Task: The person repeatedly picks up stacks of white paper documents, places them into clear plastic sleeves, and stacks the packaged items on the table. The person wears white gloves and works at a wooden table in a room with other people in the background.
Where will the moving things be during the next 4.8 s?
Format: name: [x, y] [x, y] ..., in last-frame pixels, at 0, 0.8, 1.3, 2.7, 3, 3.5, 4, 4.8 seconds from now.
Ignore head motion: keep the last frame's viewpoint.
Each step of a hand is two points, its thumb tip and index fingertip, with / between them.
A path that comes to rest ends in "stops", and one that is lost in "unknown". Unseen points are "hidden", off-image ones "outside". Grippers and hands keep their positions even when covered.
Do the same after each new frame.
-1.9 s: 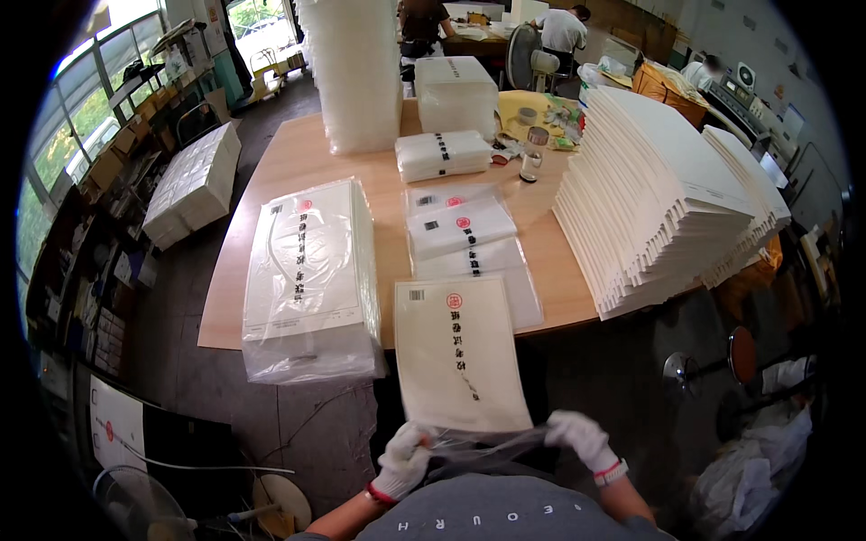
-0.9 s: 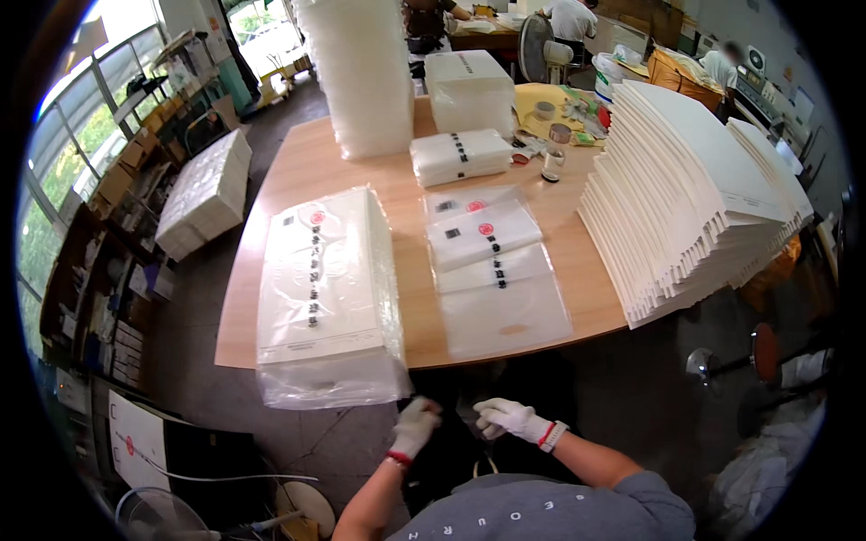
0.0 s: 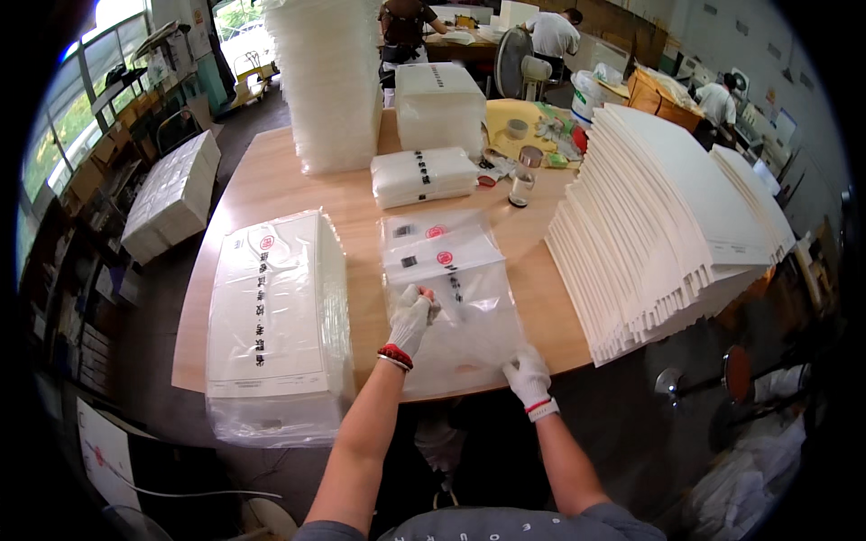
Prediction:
printed clear plastic sleeve: [453, 311] [464, 338] [460, 367] [462, 306] [446, 302] [451, 359] [447, 424] [258, 319]
white paper document stack: [683, 169] [683, 169] [679, 180] [499, 368] [465, 389] [454, 423] [448, 409] [258, 307]
left hand: [432, 300]/[436, 302] [471, 331]/[463, 302] [614, 396]/[624, 371] [522, 400]/[529, 374] [426, 363]/[433, 348] [395, 438]/[390, 435] [384, 503]/[386, 502] [214, 396]/[216, 391]
right hand: [502, 366]/[513, 357] [697, 294]/[705, 275] [725, 242]/[725, 233] [517, 405]/[534, 388] [510, 354]/[523, 340] [508, 442]/[522, 406] [526, 501]/[521, 482] [325, 417]/[315, 411]

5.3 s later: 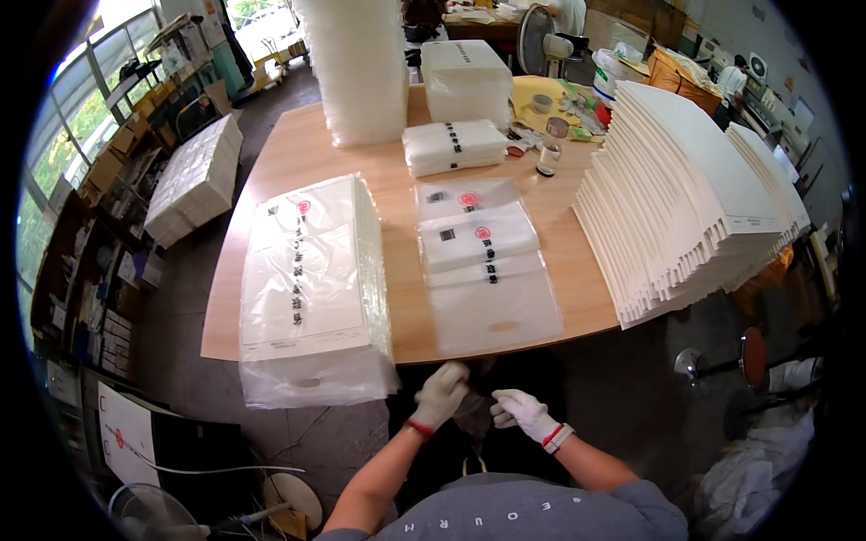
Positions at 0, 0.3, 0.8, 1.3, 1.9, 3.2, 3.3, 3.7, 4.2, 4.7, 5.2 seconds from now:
printed clear plastic sleeve: [490, 277] [486, 274] [485, 270] [491, 266] [502, 285] [484, 268] [478, 267] [483, 263] [487, 278] [492, 392] [487, 388]
white paper document stack: hidden hidden [701, 144] [701, 144] [703, 138] [549, 321] [539, 336] [499, 347] [489, 376] [492, 385] [487, 376]
left hand: [461, 382]/[463, 375] [491, 313]/[487, 313] [459, 255]/[462, 257] [510, 273]/[508, 254] [560, 323]/[566, 303] [492, 277]/[482, 261] [503, 284]/[503, 277] [513, 336]/[520, 316] [435, 343]/[433, 340] [448, 489]/[451, 472] [473, 459]/[472, 456]
right hand: [502, 399]/[494, 396] [516, 392]/[507, 386] [529, 324]/[537, 314] [486, 330]/[490, 313] [735, 191]/[738, 182] [581, 379]/[584, 364] [561, 376]/[560, 364] [550, 331]/[578, 306] [540, 353]/[554, 317] [536, 483]/[541, 455] [587, 423]/[577, 415]

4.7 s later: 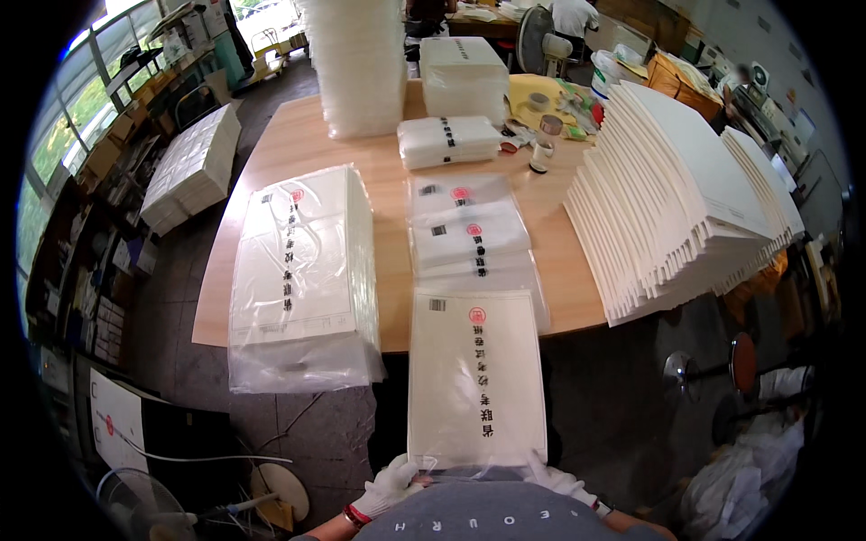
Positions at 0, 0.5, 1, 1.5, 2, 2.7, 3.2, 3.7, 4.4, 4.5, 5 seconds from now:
printed clear plastic sleeve: [478, 383] [472, 376] [295, 254] stops
white paper document stack: [478, 376] [472, 365] [295, 240] [290, 247] stops
printed clear plastic sleeve: [478, 260] [478, 260] [478, 260] [478, 260] [477, 262] [480, 262] [488, 278] [476, 283] [476, 283] [476, 283] [472, 270]
white paper document stack: hidden hidden hidden hidden [695, 151] [695, 151] [695, 151] [692, 185] [642, 290] [635, 298] [535, 347]
left hand: [432, 478]/[435, 462] [456, 448]/[455, 445] [233, 341]/[239, 345] [413, 392]/[414, 388] [482, 298]/[479, 297] [495, 251]/[497, 244] [495, 278]/[486, 248] [619, 294]/[634, 283] [561, 419]/[583, 365] [545, 372]/[560, 333] [508, 259]/[516, 259]
right hand: [520, 476]/[526, 448] [572, 418]/[562, 409] [373, 350]/[362, 347] [478, 376]/[472, 372] [507, 347]/[499, 345] [477, 306]/[484, 287] [698, 218]/[714, 183] [680, 262]/[687, 251] [585, 372]/[616, 348] [592, 370]/[614, 346] [550, 395]/[559, 385]

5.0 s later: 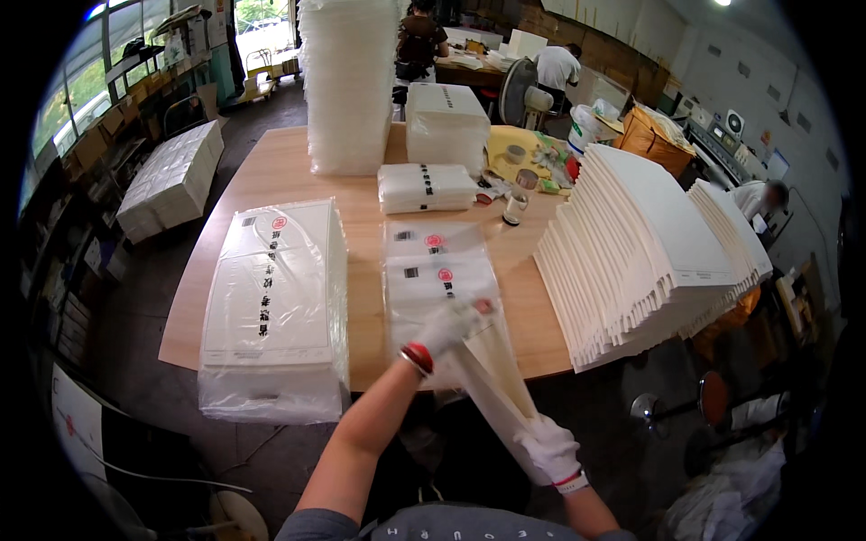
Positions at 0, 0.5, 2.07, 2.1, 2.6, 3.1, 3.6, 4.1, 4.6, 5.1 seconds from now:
printed clear plastic sleeve: [447, 318] [452, 309] [430, 391] [414, 381] [265, 289] stops
white paper document stack: [503, 392] [449, 387] [430, 379] [414, 368] [267, 278] stops
printed clear plastic sleeve: hidden hidden [466, 331] [466, 331] [466, 331] [447, 312] [445, 315] [460, 318] [472, 340] [456, 336]
white paper document stack: hidden hidden hidden hidden hidden hidden [661, 211] [661, 211] [666, 210] [628, 312]
left hand: [480, 308]/[488, 309] [456, 383]/[468, 368] [416, 477]/[410, 475] [407, 478]/[395, 475] [213, 399]/[218, 397] [458, 361]/[452, 351] [420, 306]/[425, 311] [475, 303]/[474, 287] [486, 346]/[482, 315] [604, 358]/[609, 345]
right hand: [518, 438]/[527, 429] [494, 356]/[516, 336] [470, 445]/[455, 430] [455, 438]/[440, 419] [339, 396]/[334, 388] [482, 425]/[475, 422] [471, 365]/[479, 358] [446, 365]/[450, 350] [672, 277]/[688, 245] [645, 432]/[631, 419]

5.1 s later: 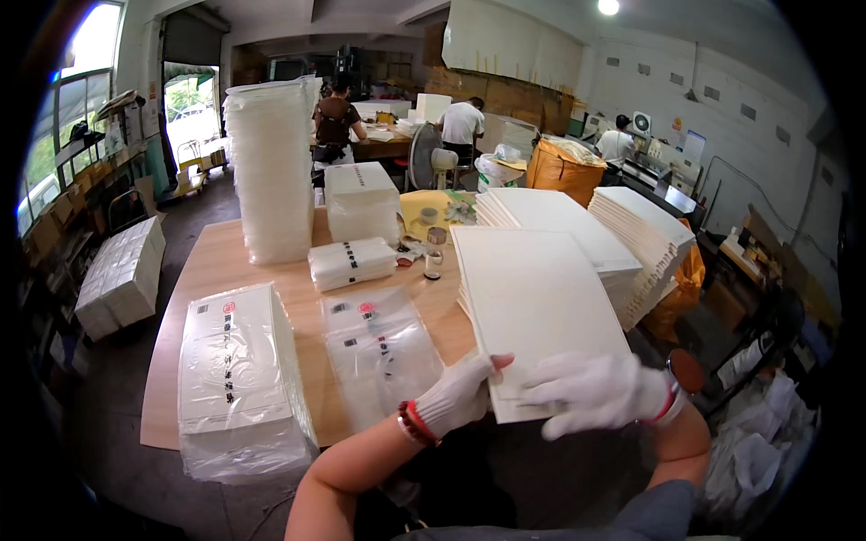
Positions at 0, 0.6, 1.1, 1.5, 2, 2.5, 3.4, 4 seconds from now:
printed clear plastic sleeve: [388, 368] [388, 368] [397, 381] [384, 355] [393, 416] [395, 439] [227, 361] [232, 356]
white paper document stack: [539, 318] [540, 354] [436, 420] [408, 437] [403, 449] [396, 434] [227, 352] [232, 348]
left hand: [509, 354]/[520, 346] [474, 443]/[475, 404] [475, 431]/[476, 403] [352, 414]/[349, 407] [368, 502]/[360, 502] [373, 526]/[375, 523] [215, 487]/[213, 480] [409, 394]/[405, 400]
right hand: [562, 401]/[550, 396] [512, 427]/[522, 409] [461, 445]/[467, 429] [452, 408]/[460, 384] [472, 484]/[478, 452] [504, 512]/[494, 499] [319, 453]/[310, 452] [448, 449]/[441, 449]

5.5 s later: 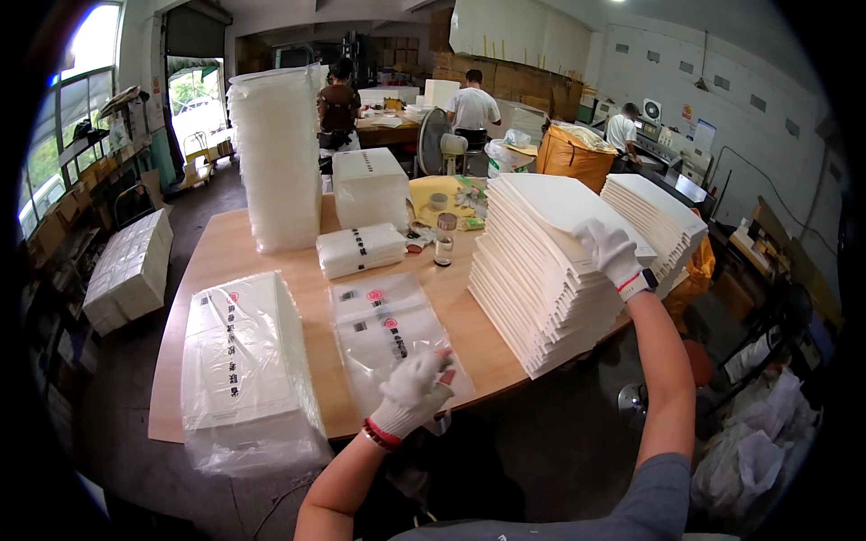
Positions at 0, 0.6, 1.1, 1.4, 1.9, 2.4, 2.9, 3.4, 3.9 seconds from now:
printed clear plastic sleeve: [403, 358] [403, 358] [396, 363] [392, 358] [393, 346] [403, 396] [410, 442] [375, 411] [227, 360]
white paper document stack: [568, 210] [547, 331] [555, 357] [467, 409] [423, 428] [419, 451] [411, 438] [378, 404] [226, 352]
left hand: [449, 375]/[446, 350] [495, 391]/[500, 353] [432, 378]/[415, 351] [426, 347]/[426, 331] [398, 401]/[400, 387] [365, 463]/[360, 458] [383, 528]/[384, 516] [384, 507]/[384, 503] [170, 454]/[162, 441]
right hand: [578, 241]/[583, 228] [629, 325]/[609, 334] [531, 421]/[556, 394] [490, 442]/[493, 430] [462, 385]/[469, 369] [474, 451]/[474, 416] [491, 498]/[483, 482] [442, 459]/[427, 452] [299, 430]/[296, 429]

